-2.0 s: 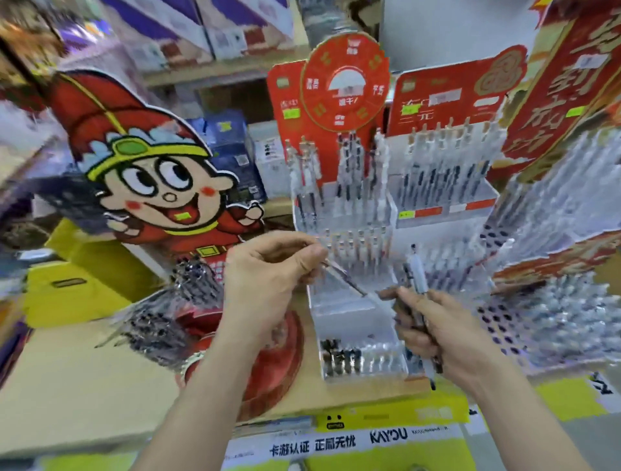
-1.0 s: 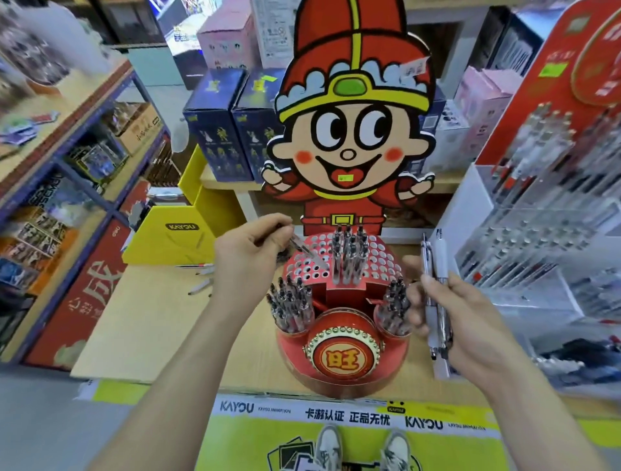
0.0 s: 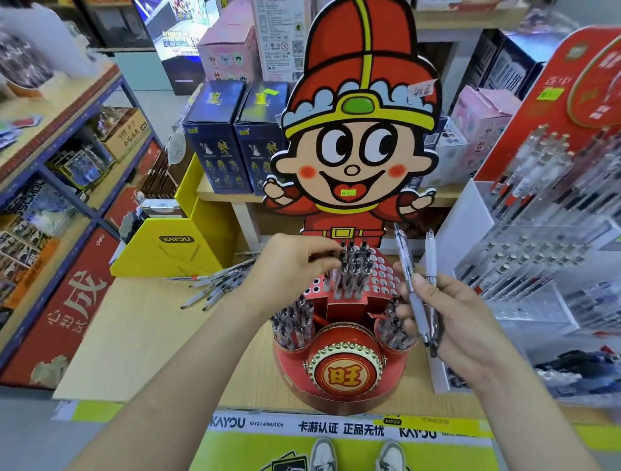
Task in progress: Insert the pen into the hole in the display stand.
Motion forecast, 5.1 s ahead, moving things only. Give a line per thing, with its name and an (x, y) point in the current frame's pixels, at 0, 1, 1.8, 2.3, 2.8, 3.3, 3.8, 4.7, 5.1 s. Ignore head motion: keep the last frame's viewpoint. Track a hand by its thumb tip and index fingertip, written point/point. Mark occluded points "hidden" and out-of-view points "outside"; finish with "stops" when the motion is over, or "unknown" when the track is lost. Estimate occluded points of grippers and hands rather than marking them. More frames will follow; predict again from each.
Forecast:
clear gel pen with grey grip: (411, 285) (396, 277) (387, 261) (378, 265) hidden hidden hidden hidden hidden
gel pen with grey grip and black clicker: (432, 291) (427, 281) (469, 302) (473, 304) (458, 290) (487, 274) (414, 250) hidden hidden
left hand: (337, 259)/(339, 243) (367, 229)/(375, 229) (398, 238)/(399, 237) (383, 233)/(385, 238) (391, 251)/(400, 255) (391, 254)/(397, 238) (367, 242)/(377, 240) (408, 232)/(409, 225) (392, 233)/(394, 230)
right hand: (409, 280)/(394, 275) (407, 274)/(379, 278) (459, 293)/(443, 278) (464, 297)/(454, 280) (471, 298)/(469, 282) (511, 260)/(536, 248) (426, 235)/(432, 226) (394, 248)/(405, 202) (416, 256)/(413, 230)

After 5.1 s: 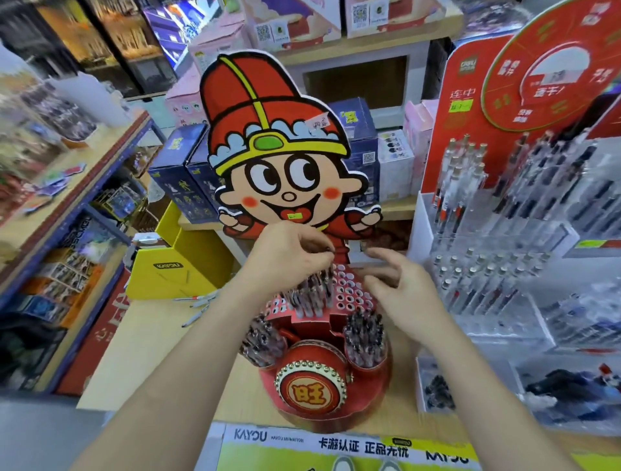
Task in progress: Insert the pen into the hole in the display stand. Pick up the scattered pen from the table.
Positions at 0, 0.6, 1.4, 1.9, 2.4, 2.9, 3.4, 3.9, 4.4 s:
bunch of gel pens: hidden hidden (132, 297) (192, 279) (180, 298) (179, 314) (190, 329) (157, 336) (130, 336)
left hand: (332, 254)/(335, 251) (326, 266)/(333, 267) (185, 315)/(190, 293) (239, 300)/(245, 280) (221, 342)/(232, 309) (187, 353)/(194, 345) (155, 372)/(149, 378) (204, 344)/(199, 342) (183, 352)/(190, 354)
right hand: (365, 275)/(364, 248) (364, 289)/(351, 276) (187, 285)/(160, 277) (216, 339)/(233, 313) (231, 326)/(230, 323) (226, 336)/(234, 336) (239, 341)/(240, 348) (209, 345)/(214, 351) (202, 343)/(201, 351)

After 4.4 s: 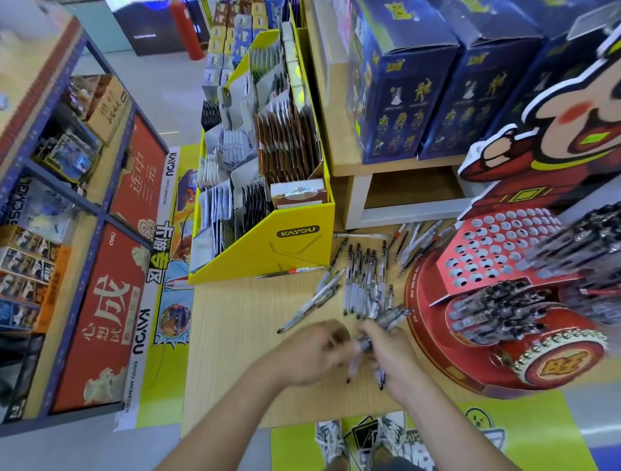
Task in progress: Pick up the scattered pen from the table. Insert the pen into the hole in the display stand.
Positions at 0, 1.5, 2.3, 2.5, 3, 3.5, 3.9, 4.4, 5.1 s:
bunch of gel pens: (378, 340) outside outside outside outside outside outside outside outside
clear gel pen with pale clicker: hidden (536, 303) outside outside outside hidden hidden hidden hidden
left hand: (360, 342)/(349, 341) (521, 250)/(520, 268) outside outside outside outside outside outside outside
right hand: (354, 325)/(358, 334) (561, 349)/(574, 357) outside outside outside outside outside outside outside

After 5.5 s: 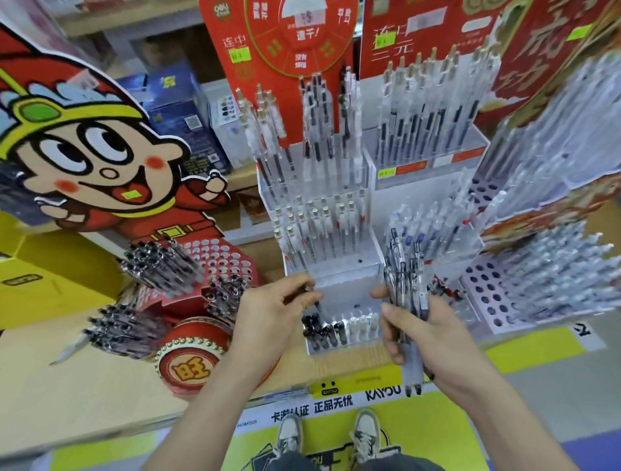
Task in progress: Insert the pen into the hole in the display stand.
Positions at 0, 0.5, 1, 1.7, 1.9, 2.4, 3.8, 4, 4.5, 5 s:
bunch of gel pens: (408, 311) (399, 304) (324, 312) (219, 315) (236, 305) (245, 301) (216, 279) (185, 271) (184, 286) (114, 296)
clear gel pen with grey grip: hidden (324, 278) (179, 276) (120, 262) (131, 247) (175, 257) hidden hidden hidden hidden
clear gel pen with grey grip: hidden hidden hidden hidden hidden hidden (178, 276) (106, 269) (71, 282) (86, 283)
left hand: (316, 293)/(317, 284) (298, 253)/(295, 249) (130, 245)/(133, 243) (43, 202)/(74, 221) (78, 195)/(86, 203) (182, 227)/(180, 229) (148, 244)/(167, 226) (72, 223)/(78, 219) (49, 262)/(41, 258) (86, 269)/(78, 267)
right hand: (379, 306)/(369, 296) (364, 304)/(362, 297) (298, 313)/(285, 302) (186, 304)/(184, 292) (202, 292)/(201, 282) (213, 293)/(213, 283) (180, 271)/(185, 268) (154, 261)/(158, 264) (160, 285)/(143, 273) (89, 291)/(100, 281)

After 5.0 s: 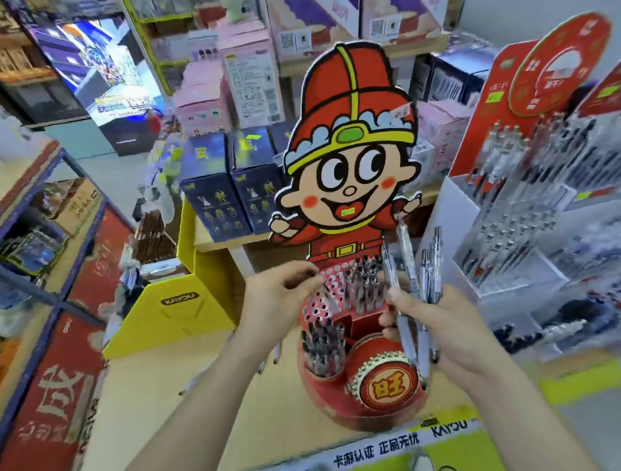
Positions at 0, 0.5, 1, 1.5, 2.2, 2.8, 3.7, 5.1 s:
bunch of gel pens: (415, 299) (404, 311) (402, 313) (391, 313) (405, 309) (398, 310) (389, 318) (407, 309)
clear gel pen with grey grip: hidden (383, 303) (376, 307) (363, 314) (308, 288) (322, 299) hidden hidden
clear gel pen with grey grip: hidden hidden hidden hidden hidden hidden (361, 295) (309, 311)
left hand: (320, 279)/(319, 277) (347, 285)/(335, 278) (350, 281)/(336, 276) (350, 262)/(358, 256) (307, 270)/(310, 262) (328, 282)/(334, 281) (310, 247)/(324, 238) (317, 290)/(307, 289)
right hand: (387, 295)/(377, 287) (371, 301)/(370, 294) (377, 291)/(367, 288) (361, 296)/(346, 297) (388, 294)/(378, 289) (384, 289)/(371, 290) (364, 288)/(358, 309) (389, 296)/(369, 281)

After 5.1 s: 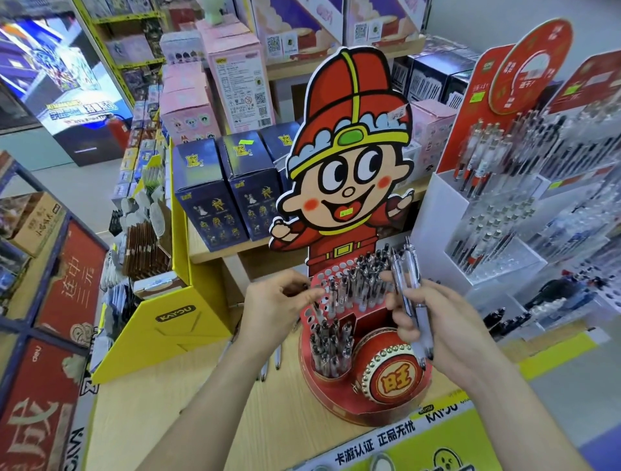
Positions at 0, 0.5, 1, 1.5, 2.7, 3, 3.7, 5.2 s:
bunch of gel pens: (415, 301) (398, 294) (386, 297) (389, 291) (374, 291) (378, 286) (379, 300) (423, 252)
clear gel pen with grey grip: hidden hidden (370, 304) (313, 271) (309, 311) (312, 316) hidden hidden
left hand: (326, 291)/(314, 291) (347, 299)/(322, 296) (333, 293)/(324, 260) (279, 234)/(285, 234) (303, 290)/(314, 286) (323, 302)/(317, 293) (345, 256)/(353, 246) (439, 235)/(426, 240)
right hand: (397, 291)/(376, 277) (383, 286)/(365, 268) (368, 290)/(353, 288) (376, 275)/(348, 290) (370, 299)/(352, 289) (377, 285)/(356, 287) (381, 302)/(357, 300) (435, 276)/(430, 261)

